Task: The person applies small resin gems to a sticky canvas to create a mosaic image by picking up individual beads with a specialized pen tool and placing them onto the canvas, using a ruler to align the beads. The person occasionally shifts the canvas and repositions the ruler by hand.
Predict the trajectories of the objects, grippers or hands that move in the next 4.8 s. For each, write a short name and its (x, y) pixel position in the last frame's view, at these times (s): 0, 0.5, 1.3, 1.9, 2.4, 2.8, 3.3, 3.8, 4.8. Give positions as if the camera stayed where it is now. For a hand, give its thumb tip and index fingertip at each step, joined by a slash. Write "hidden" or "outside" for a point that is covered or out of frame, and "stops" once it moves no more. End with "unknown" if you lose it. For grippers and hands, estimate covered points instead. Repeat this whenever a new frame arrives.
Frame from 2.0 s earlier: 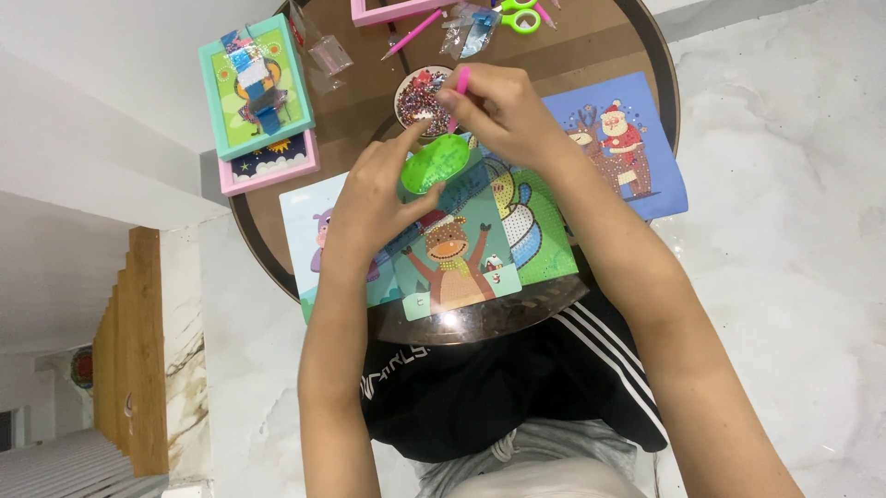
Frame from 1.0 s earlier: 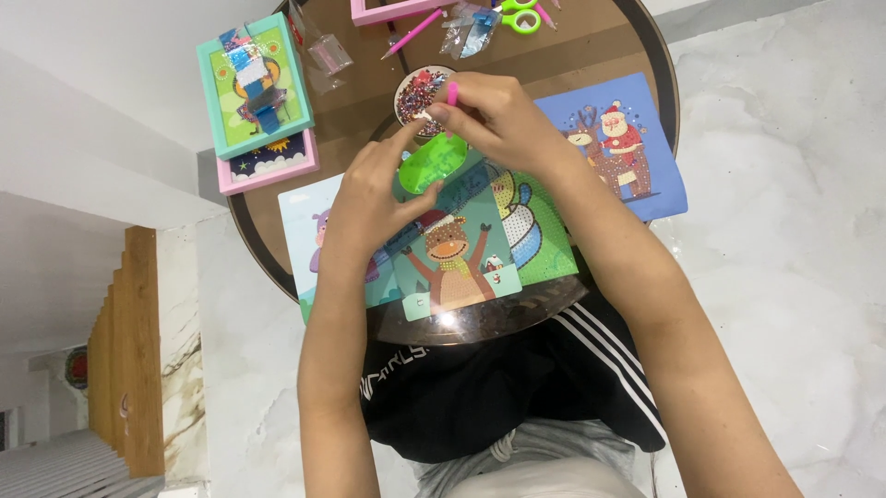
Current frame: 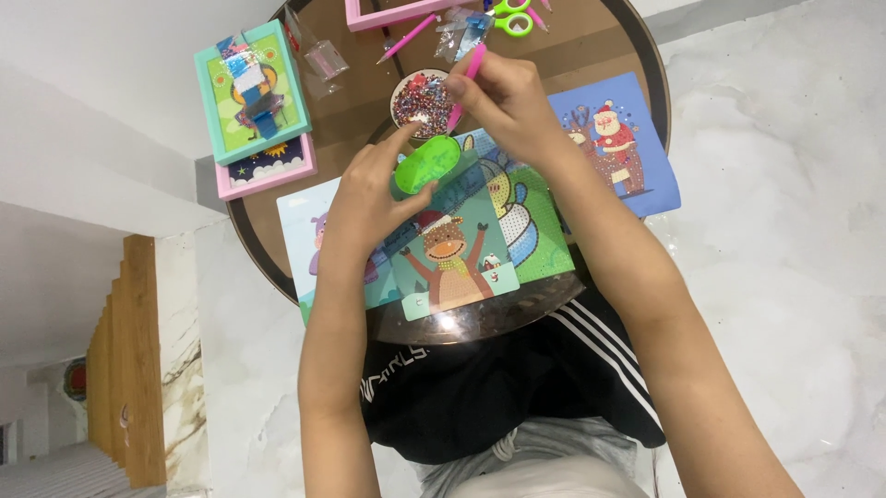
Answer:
green plastic bead tray: (428, 163) (430, 165) (434, 164) (438, 169) (453, 180) stops
pink applicator pen: (465, 87) (572, 147) (595, 241) (593, 239) (605, 232) (608, 210) (579, 145) (569, 144) (566, 145)
left hand: (428, 189)/(416, 123) (434, 186)/(420, 124) (438, 184)/(423, 125) (441, 188)/(429, 128) (449, 202)/(452, 152) (449, 197)/(445, 151) stops
right hand: (448, 84)/(450, 92) (581, 129)/(558, 147) (611, 233)/(579, 243) (604, 232)/(578, 243) (622, 222)/(591, 229) (634, 196)/(602, 204) (580, 128)/(566, 142) (568, 131)/(561, 144) (565, 132)/(556, 143)

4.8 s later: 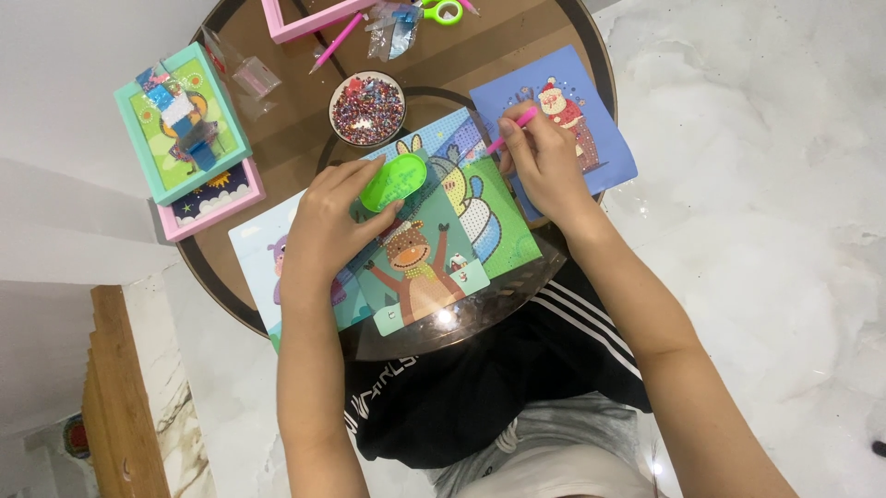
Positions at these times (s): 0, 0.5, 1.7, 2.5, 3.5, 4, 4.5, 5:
green plastic bead tray: (393, 183) (393, 182) (391, 183) (359, 165) (298, 161) stops
pink applicator pen: (508, 133) (507, 134) (505, 138) (509, 139) (519, 129) (527, 118) (503, 126) (506, 124)
left hand: (396, 202)/(382, 159) (395, 202)/(382, 159) (395, 202)/(380, 159) (368, 185)/(341, 143) (303, 180)/(284, 144) (326, 291)/(290, 264) (312, 342)/(276, 323) (320, 335)/(284, 314)
right hand: (504, 120)/(498, 132) (502, 122)/(497, 132) (498, 129)/(492, 137) (506, 126)/(495, 132) (524, 117)/(509, 127) (523, 124)/(502, 116) (491, 144)/(486, 135) (497, 138)/(488, 132)

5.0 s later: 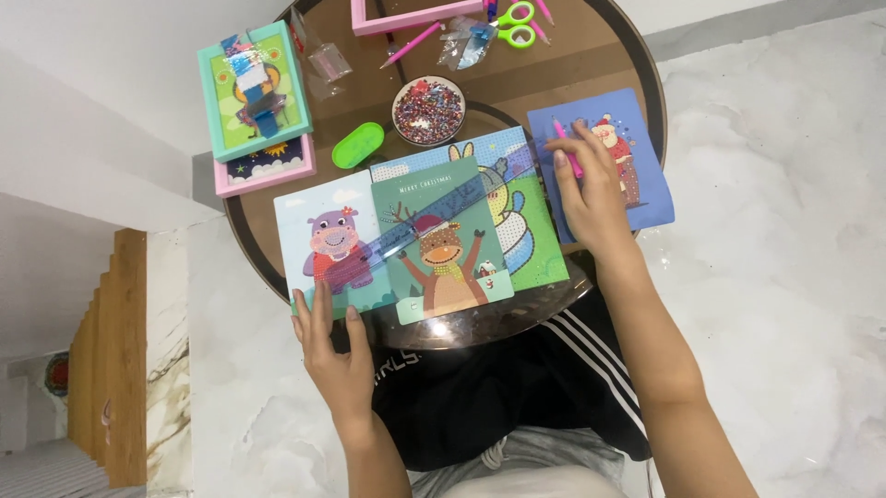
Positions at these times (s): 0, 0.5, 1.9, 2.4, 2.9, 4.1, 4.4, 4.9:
pink applicator pen: (568, 148) (592, 149) (591, 151) (577, 166) (580, 161) (573, 159) stops
left hand: (352, 311)/(324, 284) (359, 308)/(330, 279) (385, 290)/(365, 268) (432, 276)/(428, 250) (433, 276)/(429, 250) (444, 272)/(429, 244) stops
right hand: (557, 159)/(548, 153) (587, 151)/(571, 150) (581, 160)/(568, 164) (552, 167)/(560, 196) (550, 166)/(556, 190) (548, 170)/(543, 179) (549, 167)/(556, 188) (543, 171)/(557, 194)

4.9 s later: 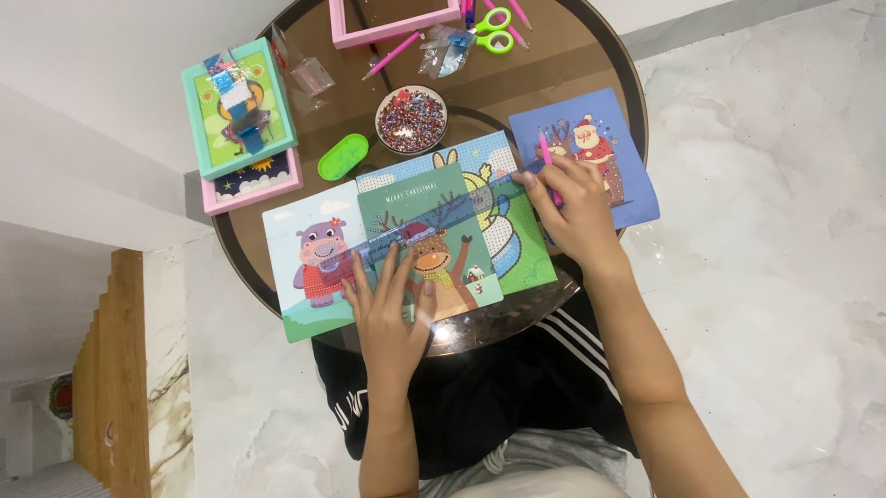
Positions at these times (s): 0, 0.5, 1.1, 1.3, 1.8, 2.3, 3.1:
pink applicator pen: (550, 167) (550, 167) (548, 167) (550, 169) (549, 169) (569, 153) (583, 147)
translucent blue ruler: (431, 223) (432, 223) (434, 223) (434, 224) (439, 227) (442, 235) (443, 243)
left hand: (431, 282)/(414, 251) (430, 282)/(412, 253) (431, 282)/(412, 255) (431, 282)/(414, 256) (431, 282)/(414, 259) (378, 304)/(373, 288) (376, 308)/(366, 286)
right hand: (521, 177)/(537, 198) (522, 181)/(539, 200) (521, 179)/(538, 198) (521, 178)/(538, 199) (521, 178)/(541, 200) (530, 175)/(534, 173) (537, 178)/(542, 166)

